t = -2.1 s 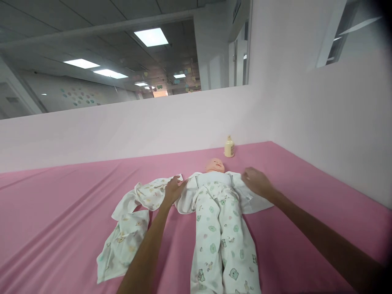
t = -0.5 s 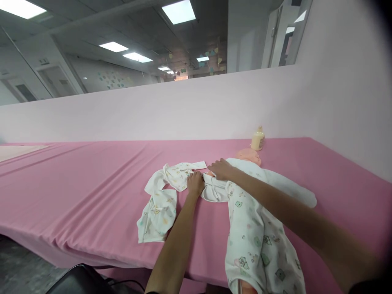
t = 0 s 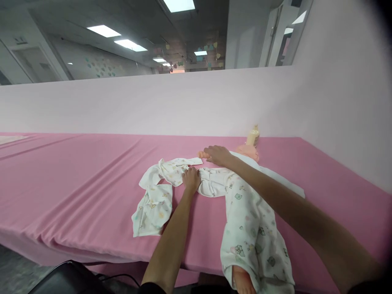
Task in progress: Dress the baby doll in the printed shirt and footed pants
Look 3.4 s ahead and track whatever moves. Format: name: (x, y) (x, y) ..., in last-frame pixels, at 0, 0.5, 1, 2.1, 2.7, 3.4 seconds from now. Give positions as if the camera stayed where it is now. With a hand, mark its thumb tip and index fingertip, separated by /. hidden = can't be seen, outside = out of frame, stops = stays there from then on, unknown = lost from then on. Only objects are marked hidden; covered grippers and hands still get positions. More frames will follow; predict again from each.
baby doll: (246, 166) (244, 171) (239, 169) stops
green-printed baby shirt: (213, 183) (269, 183) (268, 186) (271, 188) (275, 193) (270, 191)
left hand: (197, 171)/(195, 172) (197, 171)/(196, 170) (197, 171)/(195, 169) (254, 175)/(257, 169) (282, 182)/(279, 183) (292, 175)/(284, 171)
right hand: (207, 161)/(206, 155) (207, 171)/(205, 164) (300, 181)/(303, 190) (352, 180)/(339, 184) (294, 177)/(296, 183) (311, 183)/(305, 188)

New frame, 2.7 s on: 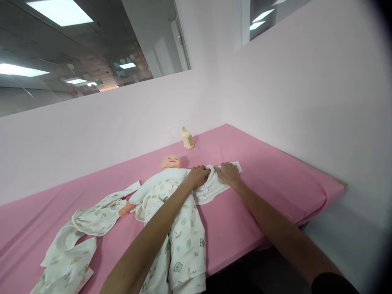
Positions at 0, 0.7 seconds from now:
left hand: (208, 175)/(208, 176) (206, 169)/(204, 166)
right hand: (216, 167)/(222, 169) (230, 165)/(229, 170)

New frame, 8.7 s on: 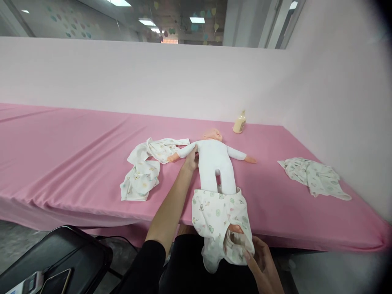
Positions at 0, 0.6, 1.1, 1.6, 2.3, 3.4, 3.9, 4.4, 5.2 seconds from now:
green-printed baby pants: (220, 222) (228, 237) (228, 238) (230, 246) (225, 247) (235, 288) (241, 279) (248, 260) (280, 285)
right hand: (245, 250)/(247, 237) (254, 261)/(243, 246) (245, 238)/(235, 231) (254, 252)/(243, 239) (250, 243)/(238, 236) (264, 275)/(250, 250) (315, 285)/outside (355, 277)/(311, 270) outside/(340, 257)

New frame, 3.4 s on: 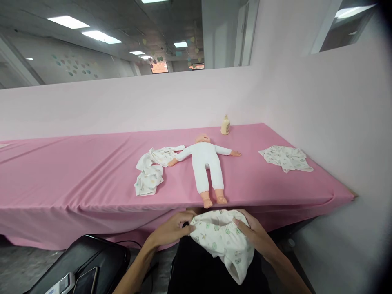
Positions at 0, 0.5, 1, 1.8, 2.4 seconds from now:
green-printed baby pants: (224, 238) (224, 227) (225, 210) (244, 219) (239, 219)
left hand: (197, 227)/(194, 232) (200, 215)/(199, 210) (201, 185)/(197, 181) (243, 247)/(233, 202) (238, 229)/(235, 216)
right hand: (237, 218)/(231, 210) (255, 206)/(259, 219) (259, 187)/(248, 195) (257, 183)/(248, 177) (260, 168)/(262, 162)

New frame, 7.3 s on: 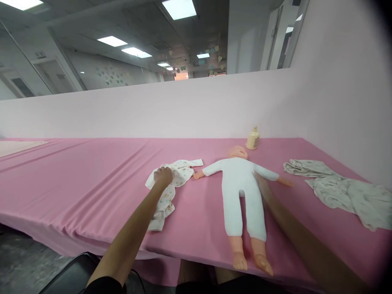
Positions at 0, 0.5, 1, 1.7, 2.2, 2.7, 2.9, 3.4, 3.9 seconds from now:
yellow-printed baby shirt: (175, 172) (165, 152) (179, 262) (246, 264) (242, 214) (214, 221) (218, 222) (219, 230) (215, 207)
left hand: (170, 175)/(169, 172) (157, 132)/(156, 136) (210, 173)/(198, 177) (236, 224)/(234, 195) (193, 181)/(198, 177) (197, 199)/(199, 200) (195, 201)/(194, 204) (166, 200)/(160, 212) unknown

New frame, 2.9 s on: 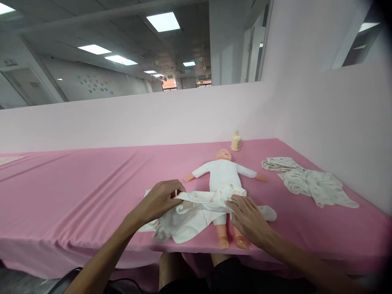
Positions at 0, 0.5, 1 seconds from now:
yellow-printed baby shirt: (202, 212) (200, 213) (198, 198)
left hand: (183, 197)/(183, 200) (159, 198)/(155, 208) unknown
right hand: (238, 212)/(227, 204) (255, 198)/(252, 204) (236, 151)/(239, 162)

